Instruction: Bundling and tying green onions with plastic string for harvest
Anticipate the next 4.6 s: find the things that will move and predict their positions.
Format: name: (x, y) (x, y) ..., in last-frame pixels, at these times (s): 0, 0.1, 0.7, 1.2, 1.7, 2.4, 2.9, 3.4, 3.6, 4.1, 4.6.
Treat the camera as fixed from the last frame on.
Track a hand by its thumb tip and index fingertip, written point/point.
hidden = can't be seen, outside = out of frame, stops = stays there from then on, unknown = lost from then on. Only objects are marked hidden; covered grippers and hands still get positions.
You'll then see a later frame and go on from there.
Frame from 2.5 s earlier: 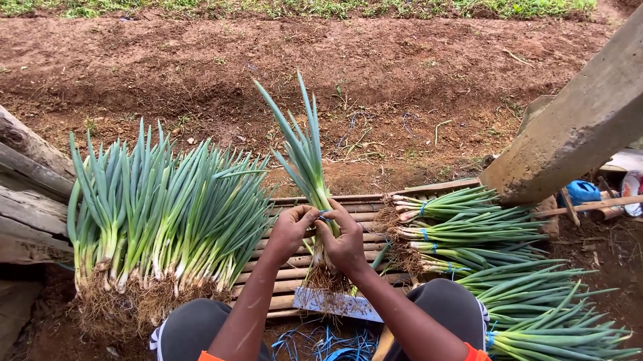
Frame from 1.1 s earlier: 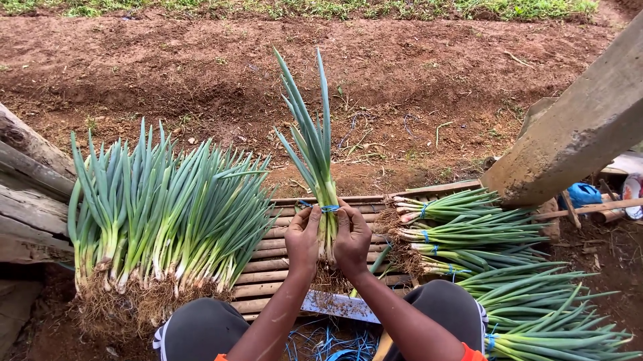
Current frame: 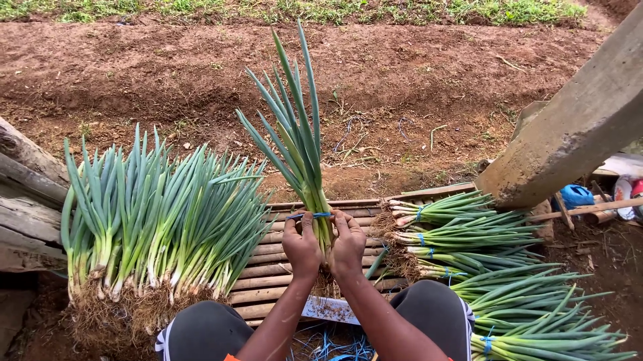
bunch of green onions: (309, 180) (309, 183) (310, 186) (306, 191) (305, 190) (312, 191) (311, 188) (316, 201) (313, 205) (290, 211) (296, 211)
blue plastic string: (318, 215) (319, 217) (318, 216) (313, 219) (315, 221) (318, 221) (320, 222) hidden hidden hidden (326, 225)
left hand: (312, 216)/(312, 218) (309, 215)/(309, 219) (310, 216)/(310, 219) (309, 217)/(307, 220) (307, 219)/(306, 220) (314, 220)/(314, 224) (314, 219)/(312, 219) (328, 225)/(326, 224) (324, 224)/(323, 224) (318, 224)/(315, 225) (324, 231)/(322, 227)
right hand: (335, 212)/(328, 214) (336, 214)/(330, 216) (335, 210)/(332, 213) (318, 220)/(321, 213) (324, 223)/(322, 218) (327, 221)/(325, 218) (326, 221)/(326, 217) (333, 221)/(337, 212) (328, 224)/(329, 221) (317, 236)/(311, 230) (322, 235)/(316, 233)

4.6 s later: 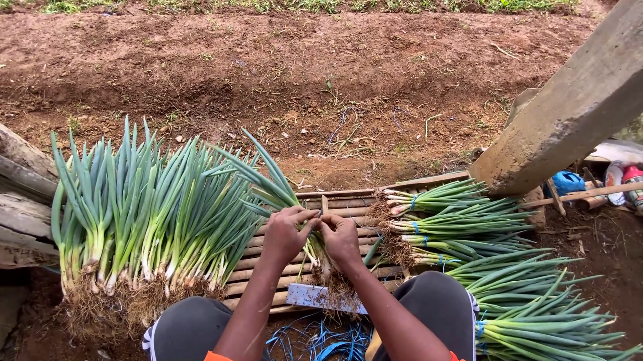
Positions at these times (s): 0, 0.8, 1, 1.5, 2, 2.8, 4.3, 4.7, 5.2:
bunch of green onions: (289, 201) (300, 204) (298, 203) (305, 206) (310, 207) (314, 203) (313, 202) stops
left hand: (318, 220)/(316, 216) (321, 227)/(320, 224) (319, 225)/(318, 223) (320, 222)/(320, 223) (321, 222)/(319, 222) (321, 222)/(319, 222) (319, 226)/(320, 227) stops
right hand: (316, 225)/(310, 222) (324, 220)/(320, 218) (322, 219)/(317, 219) (323, 220)/(320, 212) (326, 224)/(324, 218) (327, 224)/(331, 227) (323, 221)/(329, 231) (321, 226)/(325, 234) (325, 229)/(321, 228)

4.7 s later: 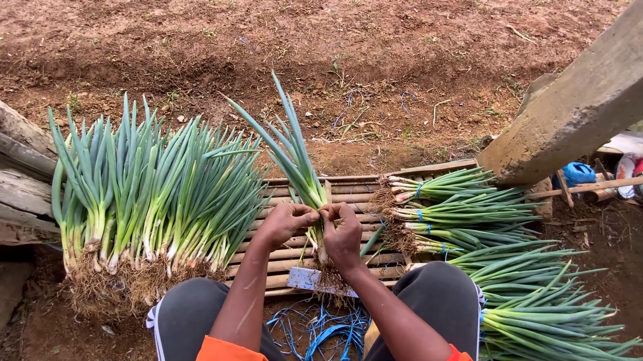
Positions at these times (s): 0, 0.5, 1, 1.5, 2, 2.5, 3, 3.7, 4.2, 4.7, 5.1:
bunch of green onions: (310, 189) (312, 188) (306, 189) (310, 184) (316, 180) (321, 177) (343, 171) (463, 190) (505, 211) (480, 241) (468, 246)
blue plastic string: (320, 211) (324, 211) (321, 208) (324, 205) (329, 201) (331, 197) (337, 208) (420, 219) (478, 214) (447, 245) (442, 254)
left hand: (318, 216)/(319, 217) (322, 214)/(322, 216) (321, 213)/(320, 213) (322, 210)/(319, 209) (318, 202)/(318, 203) (322, 203)/(320, 203) (344, 232)/(324, 186) (400, 249)/(390, 234) (428, 221)/(421, 221) (414, 241)/(404, 241) (405, 254)/(391, 247)
right hand: (324, 212)/(328, 221) (329, 216)/(324, 214) (323, 215)/(323, 213) (327, 212)/(326, 210) (338, 208)/(339, 206) (340, 206)/(343, 195) (344, 192)/(367, 184) (446, 186)/(446, 188) (535, 199)/(519, 194) (516, 225)/(503, 239) (522, 220)/(533, 240)

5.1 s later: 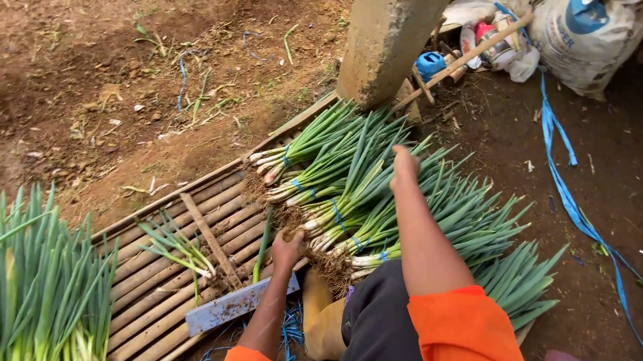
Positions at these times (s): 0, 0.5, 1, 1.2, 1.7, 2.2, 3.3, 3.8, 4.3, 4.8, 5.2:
blue plastic string: hidden hidden hidden hidden hidden (262, 337) outside (105, 319) outside outside (53, 312)
right hand: (393, 147)/(411, 158) (318, 137)/(325, 125) (208, 241)/(209, 221) (203, 291)/(207, 272) (264, 327)/(262, 323) (262, 344)/(264, 327) outside (141, 252)/(144, 250) (107, 314)/(92, 280) (82, 342)/(67, 349) (132, 226)/(125, 224)

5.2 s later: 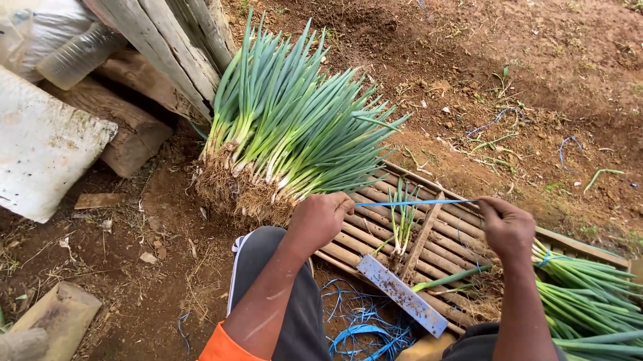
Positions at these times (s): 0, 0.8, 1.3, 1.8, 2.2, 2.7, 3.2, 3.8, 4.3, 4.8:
blue plastic string: (412, 203) (424, 170) (456, 188) (468, 230) (504, 221) (488, 193) (478, 199) (483, 204) (485, 204) (463, 193)
left hand: (350, 203)/(349, 213) (338, 185)/(342, 196) (402, 239)/(396, 247) (414, 296)/(408, 307) (380, 311)/(387, 321) (280, 164)/(271, 155) (270, 170)/(264, 163) (267, 185)/(251, 174) (258, 193)/(245, 177) (272, 204)/(269, 205)
right hand: (476, 206)/(473, 200) (525, 191)/(516, 189) (440, 198)/(425, 199) (490, 189)/(472, 186) (547, 186)/(528, 176) (478, 203)/(473, 190) (467, 204)/(462, 197) (469, 206)/(463, 199) (470, 206)/(465, 199) (439, 209)/(434, 208)

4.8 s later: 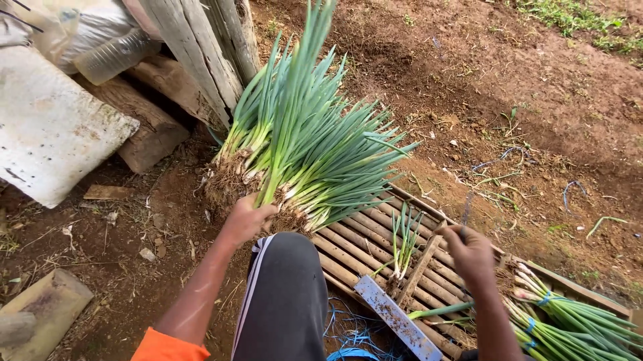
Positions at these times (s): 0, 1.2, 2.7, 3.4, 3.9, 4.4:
blue plastic string: (465, 221) (479, 237) stops
handful of green onions: (287, 130) (477, 200) (476, 196) stops
left hand: (279, 211)/(276, 211) (288, 192)/(290, 186) (277, 191)/(275, 186) (254, 181)/(248, 172) (250, 181)/(245, 172) (261, 182)/(251, 179)
right hand: (441, 234)/(436, 233) (453, 233)/(446, 230) (455, 229)/(449, 227) (455, 230)/(450, 232) (452, 229)/(446, 227) (457, 230)/(450, 229)

